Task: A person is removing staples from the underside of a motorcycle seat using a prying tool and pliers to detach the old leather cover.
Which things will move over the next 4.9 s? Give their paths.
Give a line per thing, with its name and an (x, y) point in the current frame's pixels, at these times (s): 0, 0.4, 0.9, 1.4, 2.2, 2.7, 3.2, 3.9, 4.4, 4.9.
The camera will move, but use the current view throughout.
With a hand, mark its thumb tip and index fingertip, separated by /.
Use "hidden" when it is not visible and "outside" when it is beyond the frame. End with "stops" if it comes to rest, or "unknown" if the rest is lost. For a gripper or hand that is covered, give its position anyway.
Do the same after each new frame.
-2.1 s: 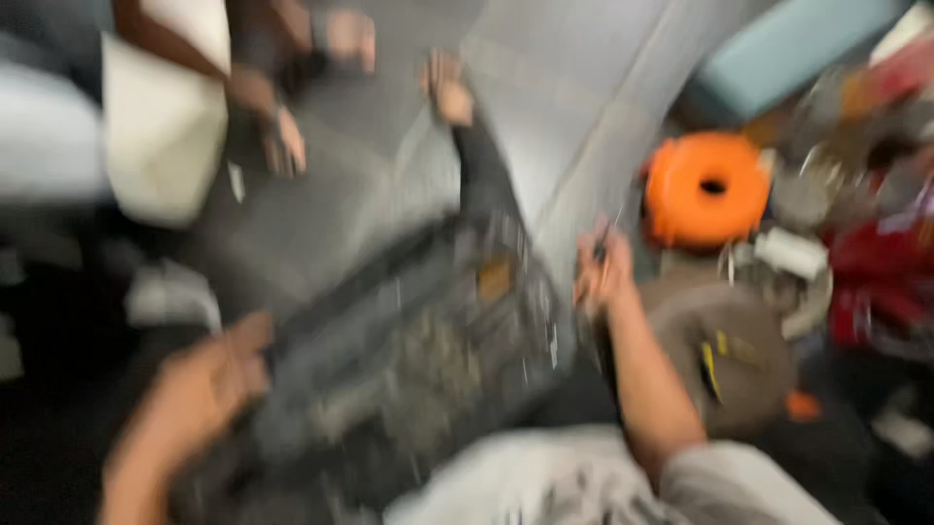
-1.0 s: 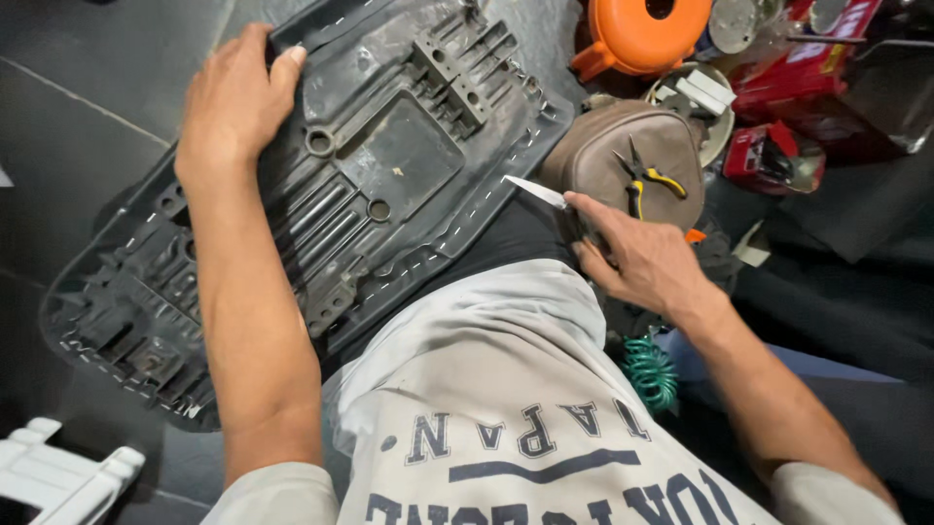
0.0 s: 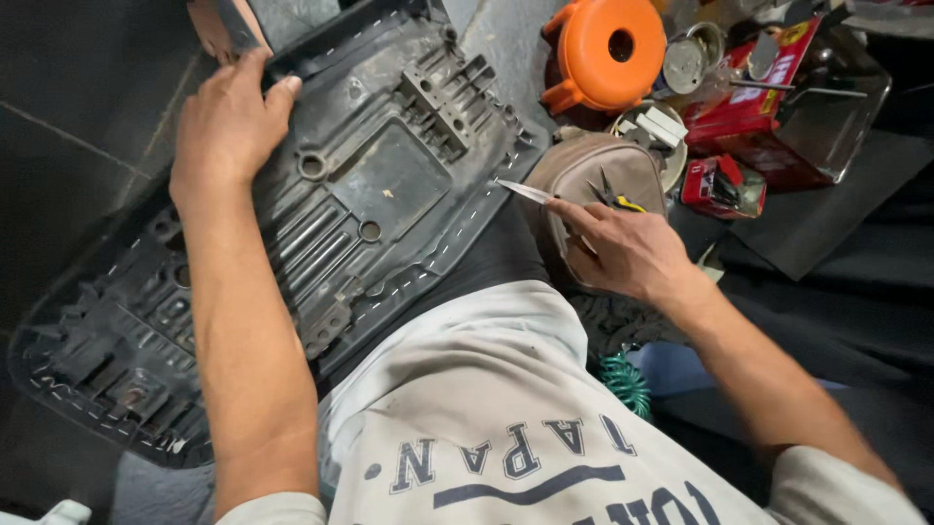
black motorcycle seat: (292, 233) (290, 230) (297, 231) (290, 228) (293, 225) (294, 233) (291, 230) (300, 231) (304, 236) (311, 229)
orange-handled scissors: (555, 204) (533, 228) (542, 226) (525, 227) (508, 256) (510, 246) (500, 269) (490, 287) (471, 293) (482, 283)
left hand: (292, 91)/(269, 61) (281, 90)/(268, 66) (288, 85)/(263, 56) (281, 83)/(264, 73) (287, 83)/(264, 56) (290, 85)/(268, 62) (292, 80)/(270, 52) (296, 76)/(271, 50) (290, 60)/(267, 47) (282, 59)/(268, 48)
right hand: (573, 253)/(551, 209) (529, 254)/(532, 216) (564, 276)/(539, 235) (549, 277)/(523, 234) (512, 301)/(507, 264) (539, 283)/(506, 250) (529, 312)/(498, 279) (522, 343)/(490, 296) (488, 354)/(473, 300) (505, 328)/(482, 292)

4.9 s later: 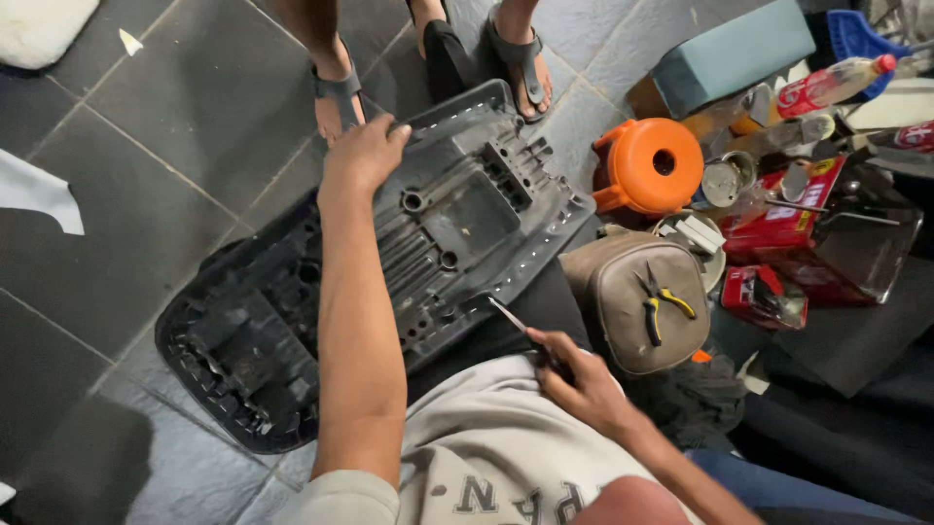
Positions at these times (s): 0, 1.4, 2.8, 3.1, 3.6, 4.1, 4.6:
black motorcycle seat: (388, 268) (387, 262) (373, 267) (378, 262) (384, 247) (392, 256) (379, 255)
orange-handled scissors: (531, 335) (512, 335) (627, 250) (622, 229) (618, 210) (615, 255) (606, 267)
left hand: (405, 135)/(391, 128) (407, 134)/(391, 127) (404, 144)/(394, 125) (405, 145)/(395, 122) (407, 148)/(396, 119) (414, 146)/(403, 119) (391, 148)/(392, 116)
right hand: (548, 381)/(530, 343) (532, 381)/(508, 347) (635, 297)/(620, 256) (622, 270)/(625, 249) (630, 246)/(606, 221) (634, 300)/(614, 260) (606, 293)/(602, 263)

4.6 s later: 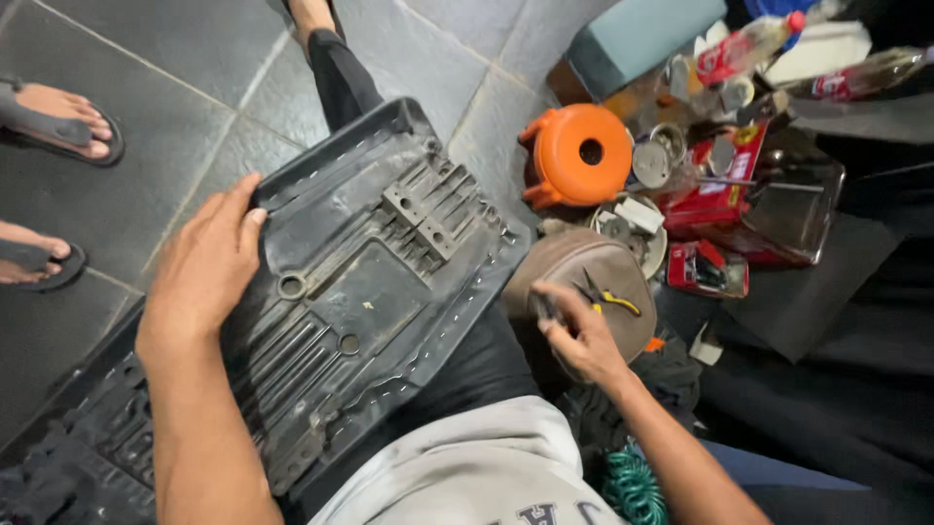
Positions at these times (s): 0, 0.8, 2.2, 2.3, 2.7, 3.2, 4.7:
black motorcycle seat: (271, 353) (183, 394) (240, 357) (242, 355) (223, 354) (234, 341) (290, 366)
orange-handled scissors: (543, 303) (519, 254) (545, 318) (545, 317) (526, 341) (525, 330) (524, 352)
left hand: (260, 228)/(258, 185) (333, 185)/(305, 184) (326, 195)/(318, 182) (329, 198)/(319, 184) (319, 192)/(313, 181) (314, 181)/(302, 176) (253, 229)/(261, 214)
right hand: (547, 332)/(537, 299) (522, 282)/(535, 240) (576, 357)/(546, 326) (577, 355)/(541, 323) (540, 381)/(526, 345) (537, 371)/(520, 334) (519, 388)/(509, 352)

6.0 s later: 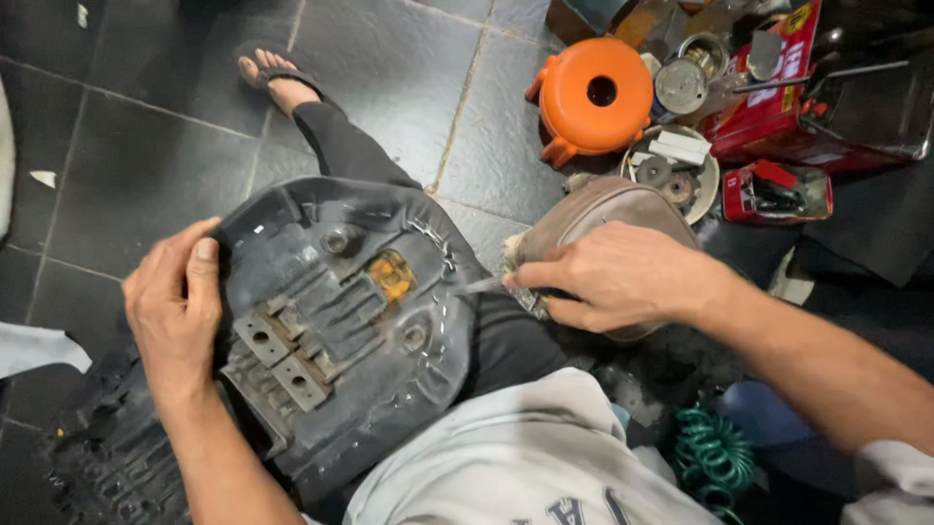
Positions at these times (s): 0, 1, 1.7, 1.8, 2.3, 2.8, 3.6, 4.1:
black motorcycle seat: (270, 365) (250, 380) (246, 378) (246, 381) (255, 362) (247, 351) (213, 362) (208, 372)
orange-handled scissors: (511, 281) (507, 296) (501, 312) (501, 307) (488, 349) (495, 269) (407, 218) (398, 222)
left hand: (205, 253)/(218, 235) (211, 256)/(220, 239) (216, 250)/(219, 229) (217, 252)/(220, 231) (172, 232)/(201, 229) (182, 224)/(198, 224) (189, 219)/(204, 211) (186, 220)/(200, 207)
right hand: (553, 311)/(512, 286) (561, 323)/(510, 296) (532, 354)/(501, 322) (540, 345)/(500, 314) (488, 383)/(472, 343) (509, 304)/(490, 271) (406, 224)/(424, 239) (396, 225)/(421, 225)

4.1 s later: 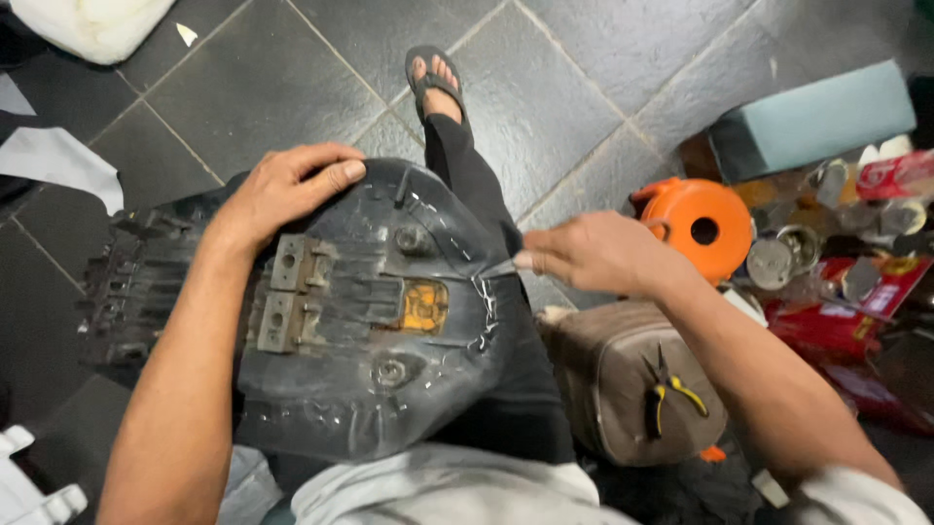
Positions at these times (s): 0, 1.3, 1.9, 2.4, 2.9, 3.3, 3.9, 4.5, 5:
black motorcycle seat: (299, 306) hidden (315, 294) (323, 282) (325, 298) (334, 283) (336, 296) (327, 312) (340, 298)
orange-handled scissors: (525, 262) hidden (543, 301) (531, 275) (543, 314) (554, 323) (554, 332) (527, 331) (565, 350)
right hand: (526, 266)/(539, 275) (553, 257)/(554, 270) (541, 302)/(541, 314) (533, 286)/(528, 295) (544, 316)/(538, 331) (538, 320)/(524, 345) (538, 309)/(524, 333) (520, 309)/(512, 333) (561, 350)/(552, 372)

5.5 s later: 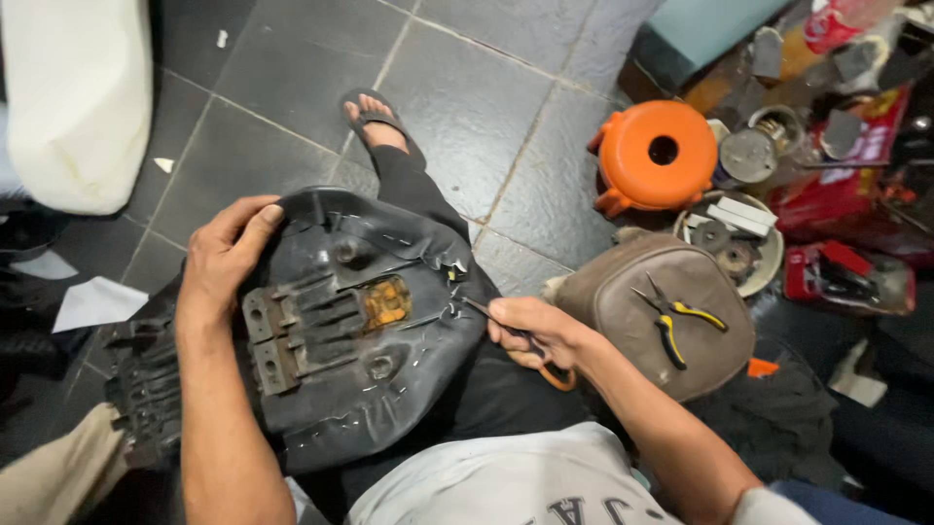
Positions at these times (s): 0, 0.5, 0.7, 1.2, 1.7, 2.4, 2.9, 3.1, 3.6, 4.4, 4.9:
black motorcycle seat: (304, 332) (304, 331) (309, 347) (309, 333) (322, 331) (328, 323) (318, 311) (317, 323) (302, 367) (280, 377) (282, 373)
orange-handled scissors: (517, 335) (516, 310) (528, 352) (513, 312) (515, 296) (517, 308) (506, 291) (507, 302) (510, 287) (481, 300) (463, 254)
left hand: (274, 208)/(280, 197) (279, 217)/(283, 210) (279, 221)/(283, 211) (272, 219)/(280, 209) (274, 228)/(284, 217) (288, 221)/(300, 212) (283, 224)/(291, 216) (291, 217)/(302, 211) (356, 243)/(368, 239) (340, 247)/(349, 240) (356, 253)/(367, 245)
right hand: (502, 309)/(492, 333) (507, 315)/(525, 333) (498, 322)/(505, 355) (498, 311)/(527, 330) (509, 299)/(517, 329) (507, 313)/(530, 328) (488, 301)/(505, 323) (490, 298)/(506, 324) (509, 293)/(512, 306) (472, 295)/(490, 314) (455, 269)/(486, 263)

